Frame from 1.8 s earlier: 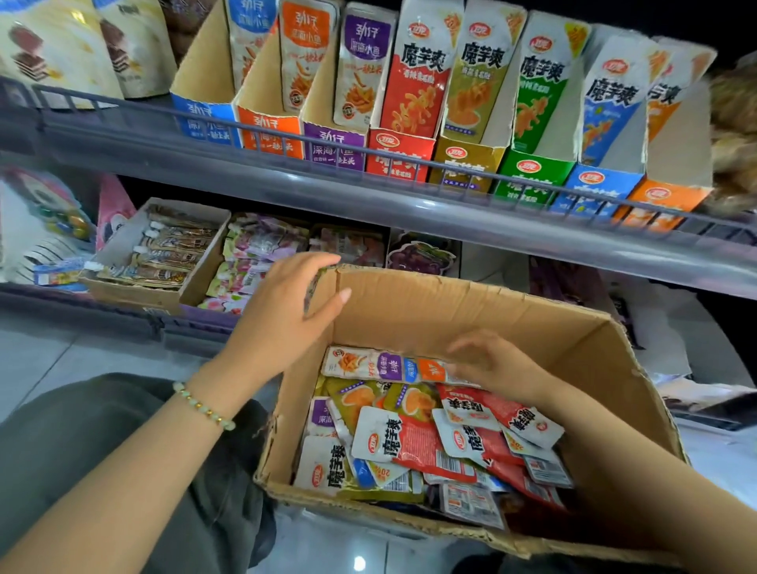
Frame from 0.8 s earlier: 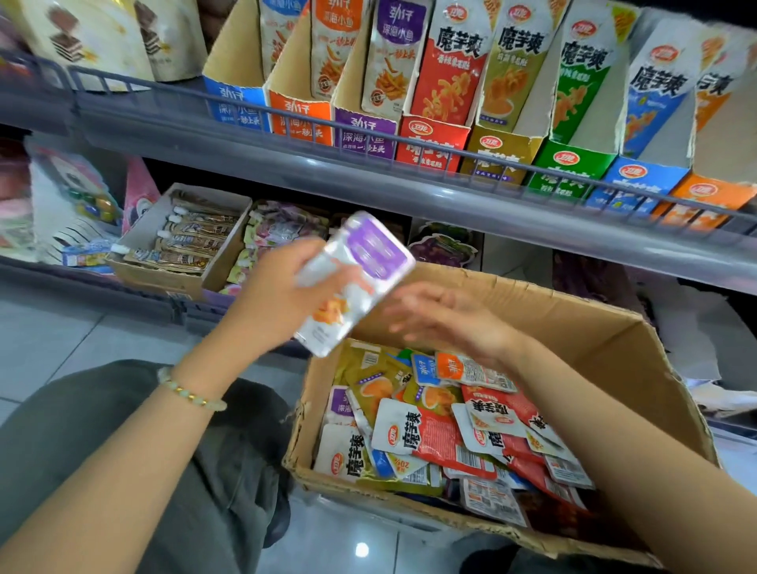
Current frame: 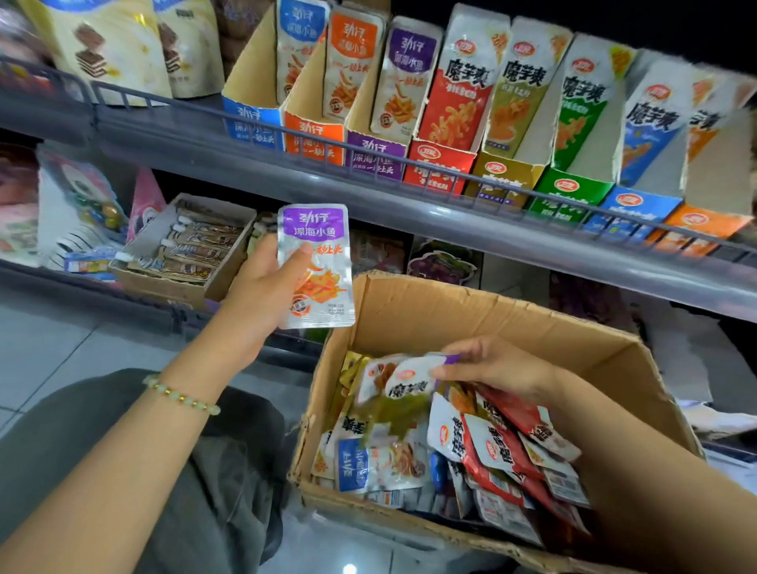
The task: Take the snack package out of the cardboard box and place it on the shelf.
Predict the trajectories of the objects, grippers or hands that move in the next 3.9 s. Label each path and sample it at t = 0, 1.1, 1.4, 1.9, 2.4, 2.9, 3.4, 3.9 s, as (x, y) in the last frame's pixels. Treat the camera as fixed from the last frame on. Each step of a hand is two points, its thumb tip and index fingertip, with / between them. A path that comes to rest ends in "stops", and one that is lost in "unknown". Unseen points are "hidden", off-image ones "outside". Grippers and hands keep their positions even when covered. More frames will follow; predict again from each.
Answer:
purple and white fish snack packets: (316, 265) (468, 277) (460, 247) (455, 121) (437, 5) (393, 89) (398, 87) (401, 84)
left hand: (309, 240)/(312, 232) (478, 275)/(466, 260) (481, 227)/(458, 231) (417, 131)/(426, 117) (369, 82)/(374, 61) (379, 121)/(362, 137) (379, 118)/(364, 135) (371, 144)/(371, 115)
right hand: (434, 376)/(427, 377) (482, 221)/(486, 221) (482, 188)/(468, 191) (475, 100)/(472, 86) outside (384, 82)/(381, 34) (398, 73)/(388, 15) (408, 87)/(401, 50)

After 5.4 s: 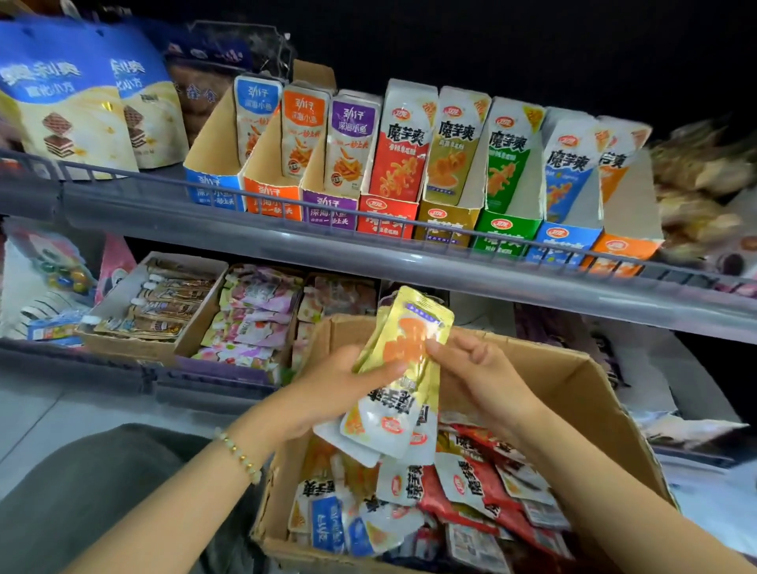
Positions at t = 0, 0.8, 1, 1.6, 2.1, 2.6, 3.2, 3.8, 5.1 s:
gold konjac snack packets: (393, 376) (440, 401) (443, 403) (436, 401) (447, 422) (407, 349) (460, 375) (471, 272) (455, 156)
left hand: (417, 364)/(404, 353) (423, 352)/(410, 347) (429, 358)/(413, 348) (434, 357)/(398, 352) (461, 368)/(463, 378) (429, 338)/(425, 331) (467, 390)/(460, 332) (461, 294)/(451, 268) (451, 200)/(431, 202)
right hand: (428, 348)/(415, 344) (453, 370)/(440, 362) (451, 376)/(434, 381) (470, 362)/(453, 363) (451, 371)/(435, 399) (441, 389)/(428, 375) (496, 341)/(475, 330) (485, 275)/(499, 221) (457, 146)/(454, 90)

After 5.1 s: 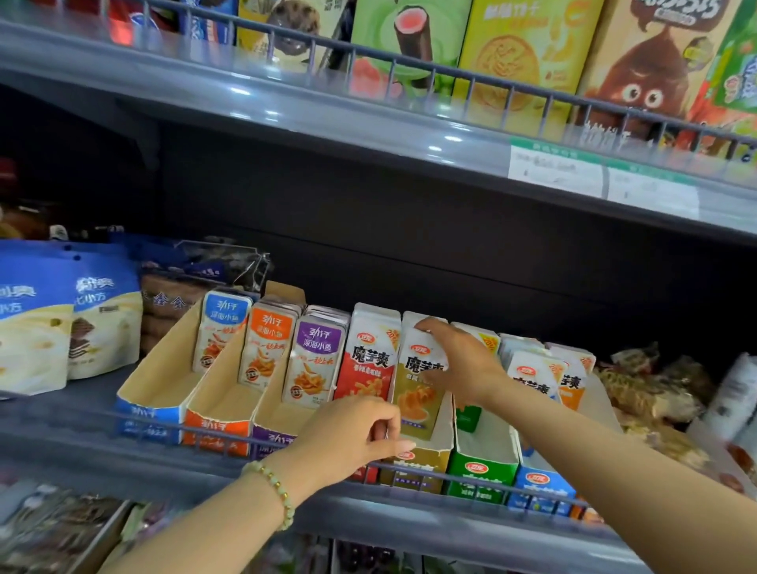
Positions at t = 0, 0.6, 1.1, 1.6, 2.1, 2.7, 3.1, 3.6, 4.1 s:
left hand: (418, 443)/(396, 443) (418, 441)/(393, 442) (414, 569)/(409, 494) outside outside outside outside outside outside
right hand: (420, 370)/(415, 319) (421, 358)/(412, 302) (476, 525)/(452, 460) outside outside outside outside outside outside

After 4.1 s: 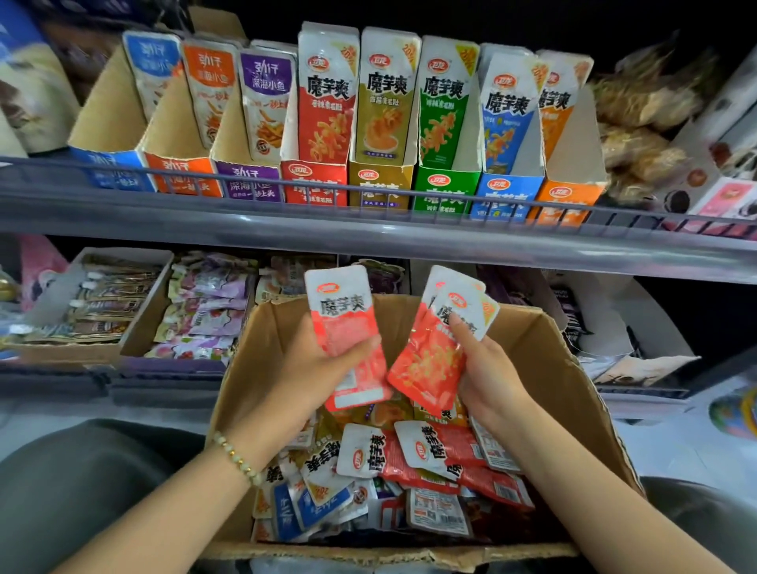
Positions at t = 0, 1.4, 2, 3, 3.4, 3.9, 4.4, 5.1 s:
red konjac snack packets: (396, 340) (393, 339) (367, 272) (328, 78) (323, 108) (325, 108) (325, 97) (325, 97)
left hand: (384, 341)/(353, 312) (393, 341)/(388, 319) (374, 306)/(371, 267) (305, 154)/(300, 167) (308, 161)/(290, 172) (307, 158)/(307, 152) (357, 293)/(355, 259) (397, 454)/(375, 423)
right hand: (446, 317)/(431, 319) (406, 312)/(411, 264) (368, 241)/(391, 184) (334, 77)/(347, 5) (323, 113)/(312, 16) (336, 110)/(328, 13) (418, 299)/(407, 273) (440, 485)/(439, 426)

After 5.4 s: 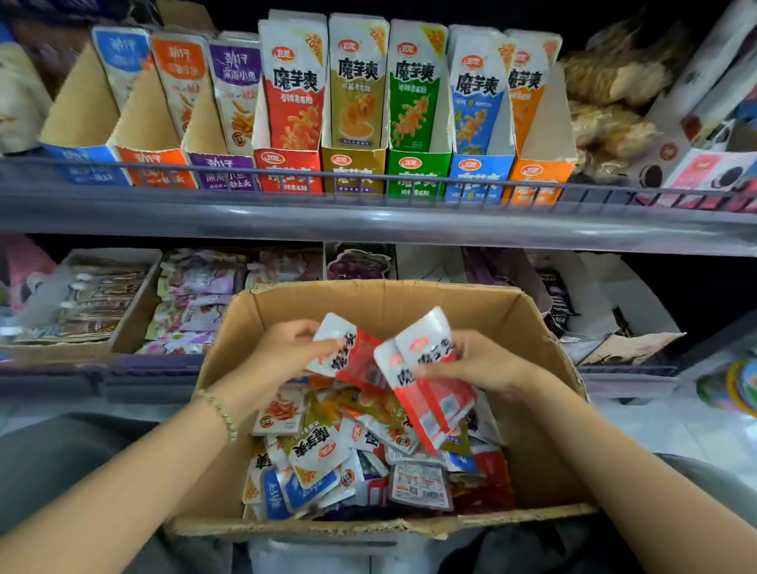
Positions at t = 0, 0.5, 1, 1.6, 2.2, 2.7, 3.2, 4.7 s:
red konjac snack packets: (400, 369) (383, 357) (387, 338) (379, 339) (388, 326) (382, 309) (346, 48) (286, 90)
left hand: (343, 340)/(338, 333) (371, 341)/(364, 317) (400, 337)/(381, 302) (384, 333)/(393, 327) (387, 345)/(390, 322) (380, 330)/(386, 302) (272, 147)/(277, 124) (275, 148)/(275, 149)
right hand: (416, 378)/(413, 363) (390, 321)/(384, 315) (382, 327)/(384, 318) (392, 317)/(379, 302) (392, 315)/(424, 259) (397, 297)/(398, 260) (363, 45)/(398, 7) (291, 113)/(280, 9)

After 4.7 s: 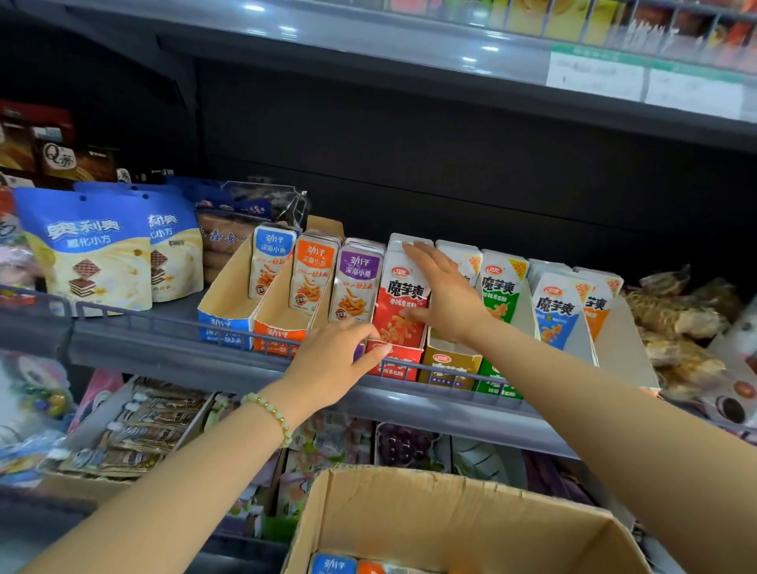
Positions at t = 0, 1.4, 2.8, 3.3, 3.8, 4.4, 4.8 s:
gold konjac snack packets: hidden outside outside (278, 549) outside (412, 554) (511, 416)
left hand: (390, 344)/(382, 338) outside (310, 512)/(327, 493) (308, 457)/(332, 462) (408, 544)/(412, 527) (414, 519)/(403, 458) (457, 417)/(451, 354)
right hand: (399, 310)/(407, 241) outside outside (448, 496)/(446, 515) (381, 461)/(407, 414) (415, 456)/(427, 398) (483, 383)/(481, 341)

